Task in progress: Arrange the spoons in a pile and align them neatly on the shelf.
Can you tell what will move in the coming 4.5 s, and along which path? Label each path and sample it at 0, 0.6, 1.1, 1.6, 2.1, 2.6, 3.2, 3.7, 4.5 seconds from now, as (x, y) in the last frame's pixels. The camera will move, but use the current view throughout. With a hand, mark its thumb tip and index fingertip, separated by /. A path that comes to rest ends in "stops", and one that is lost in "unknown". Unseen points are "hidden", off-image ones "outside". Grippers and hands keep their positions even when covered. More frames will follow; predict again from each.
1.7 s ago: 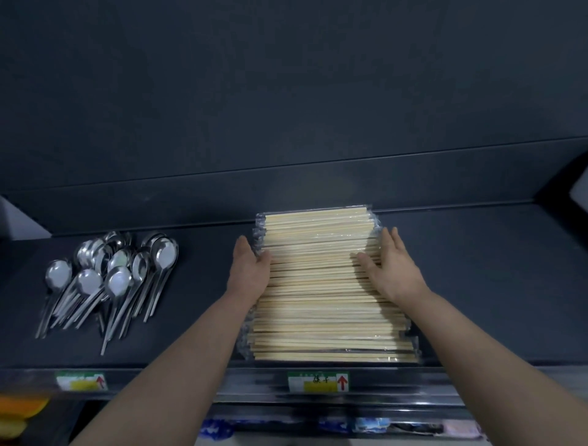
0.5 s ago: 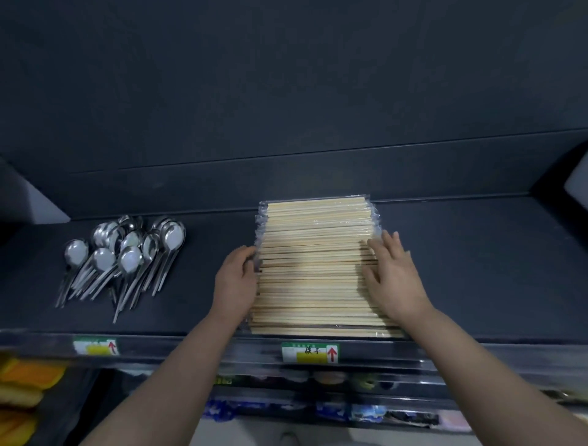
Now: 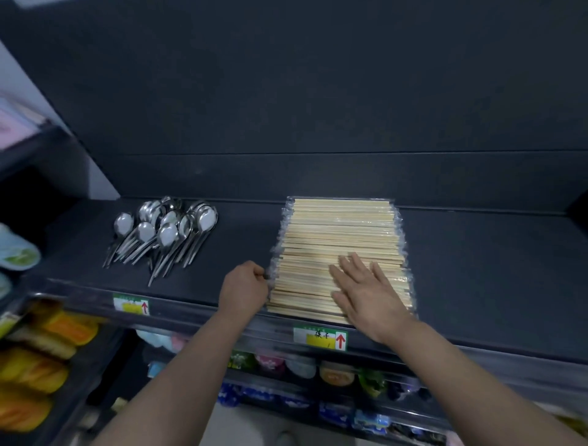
pile of steel spoons: (164, 232) (164, 232) (155, 230) (171, 228) (199, 226) (206, 225) (204, 220) stops
small stack of steel spoons: hidden hidden hidden hidden hidden hidden (173, 223) (165, 213) (238, 233)
left hand: (255, 273)/(262, 269) (197, 261)/(204, 250) (121, 241)/(114, 218) (147, 231)/(144, 213) (184, 231)/(182, 212) (177, 220)/(181, 208) (169, 209)/(166, 217) (159, 195)/(156, 204) (206, 226)/(202, 234)
right hand: (334, 287)/(332, 258) (258, 273)/(252, 257) (153, 245)/(165, 226) (152, 240)/(170, 216) (186, 238)/(201, 214) (204, 233)/(213, 218) (176, 225)/(182, 225) (168, 227)/(172, 236) (234, 257)/(244, 248)

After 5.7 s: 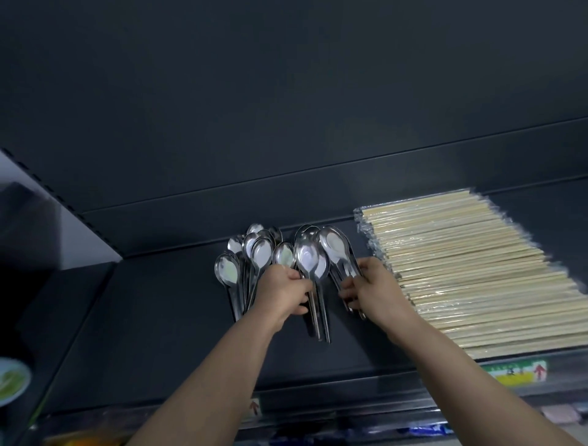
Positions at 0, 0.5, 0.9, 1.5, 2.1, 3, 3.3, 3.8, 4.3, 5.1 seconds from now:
small stack of steel spoons: (342, 257) (303, 256) (272, 262) (199, 291) (188, 287) (168, 284) (165, 282) stops
left hand: (309, 282)/(305, 281) (310, 269)/(301, 267) (262, 259)/(266, 270) (175, 283)/(181, 280) (169, 282)/(159, 280) (134, 292)/(128, 277) (125, 303)/(130, 284) (191, 287)/(194, 277) (225, 269)/(219, 268) (232, 262)/(214, 248)
right hand: (358, 277)/(351, 265) (316, 269)/(306, 267) (275, 278)/(275, 295) (196, 299)/(193, 320) (184, 294)/(174, 304) (175, 286)/(170, 278) (177, 286)/(167, 267) (234, 294)/(225, 280) (265, 295)/(257, 285) (278, 272)/(271, 283)

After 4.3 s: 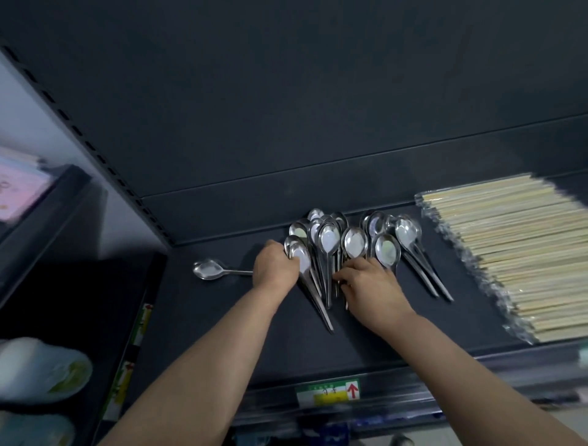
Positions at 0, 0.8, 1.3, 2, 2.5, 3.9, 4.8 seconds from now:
small stack of steel spoons: hidden (352, 247) (369, 251) (426, 250) (431, 245) (226, 273) (225, 277)
left hand: (295, 255)/(286, 254) (298, 248)/(275, 235) (336, 231)/(340, 238) (393, 249)/(367, 236) (402, 238)/(394, 238) (203, 276)/(200, 277) (319, 255)/(317, 248)
right hand: (345, 280)/(331, 270) (360, 256)/(351, 267) (381, 254)/(368, 264) (445, 261)/(429, 259) (451, 253)/(434, 248) (257, 273)/(240, 259) (368, 271)/(358, 258)

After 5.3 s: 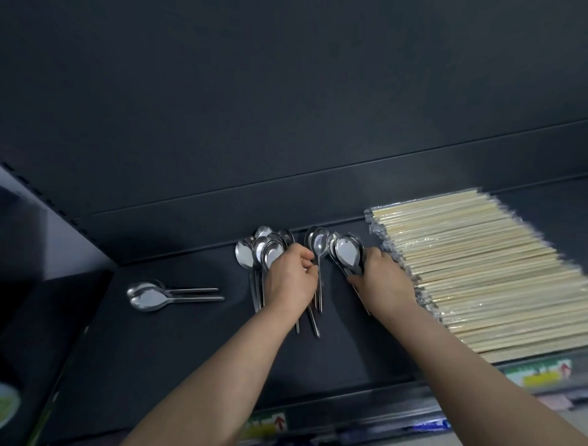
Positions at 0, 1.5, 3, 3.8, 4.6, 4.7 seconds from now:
small stack of steel spoons: (350, 260) (358, 260) (264, 263) (164, 307) stops
left hand: (311, 262)/(310, 253) (344, 252)/(344, 251) (250, 261)/(247, 254) (138, 310)/(123, 301) (269, 281)/(273, 276) (279, 279)/(282, 273)
right hand: (349, 273)/(366, 259) (368, 259)/(363, 259) (266, 273)/(260, 278) (188, 306)/(173, 296) (323, 278)/(320, 264) (324, 274)/(335, 257)

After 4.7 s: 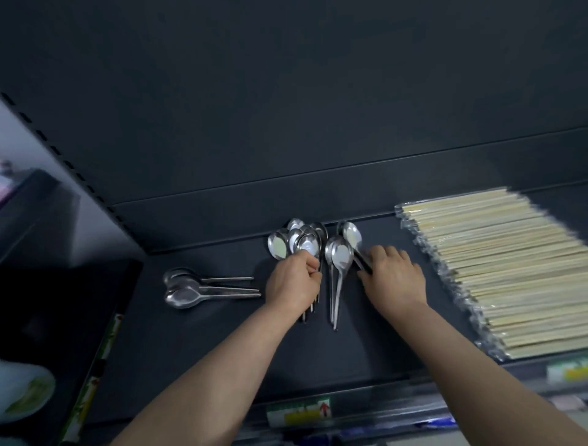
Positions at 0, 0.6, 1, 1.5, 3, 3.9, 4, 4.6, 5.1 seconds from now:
small stack of steel spoons: hidden (372, 252) (384, 233) (364, 248) (197, 311) stops
small stack of steel spoons: hidden hidden hidden hidden (350, 289) (358, 284) (363, 284) (410, 235) (361, 234)
left hand: (316, 270)/(319, 265) (346, 250)/(332, 235) (334, 231)/(335, 242) (329, 230)/(332, 247) (169, 312)/(164, 305) (321, 258)/(327, 254) (328, 254)/(335, 250) (355, 241)/(346, 229) (353, 230)/(351, 231)
right hand: (361, 266)/(371, 250) (383, 263)/(395, 259) (394, 246)/(389, 245) (376, 255)/(370, 254) (234, 307)/(219, 298) (370, 280)/(377, 270) (381, 282)/(389, 272) (425, 262)/(413, 247) (377, 249)/(366, 246)

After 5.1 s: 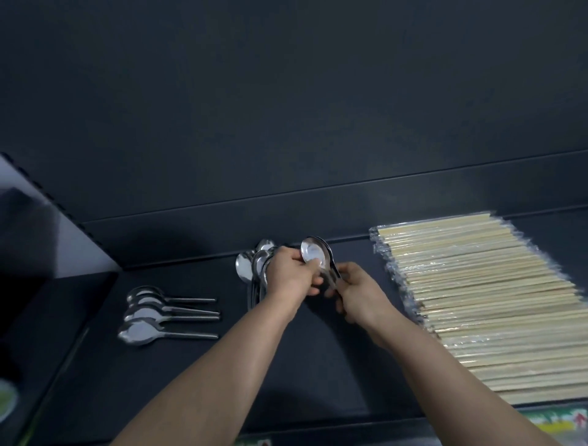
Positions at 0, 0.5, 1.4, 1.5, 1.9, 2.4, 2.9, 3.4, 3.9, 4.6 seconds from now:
small stack of steel spoons: (322, 260) (319, 273) (277, 277) (263, 290) (168, 329) (162, 346) (154, 347) stops
steel spoon: hidden hidden hidden hidden (274, 279) (274, 279) (274, 279) (291, 279) (312, 281) (337, 264)
left hand: (316, 255)/(313, 256) (278, 268)/(257, 264) (274, 277)/(262, 270) (249, 286)/(241, 280) (140, 328)/(142, 331) (124, 339)/(115, 325) (189, 309)/(196, 304) (267, 294)/(271, 283) (285, 289)/(282, 289) (277, 267)/(262, 258)
right hand: (338, 277)/(327, 273) (332, 291)/(322, 284) (290, 290)/(284, 291) (274, 303)/(266, 301) (181, 347)/(182, 334) (184, 352)/(175, 333) (243, 322)/(241, 306) (311, 307)/(298, 284) (322, 291)/(332, 276) (343, 280)/(346, 287)

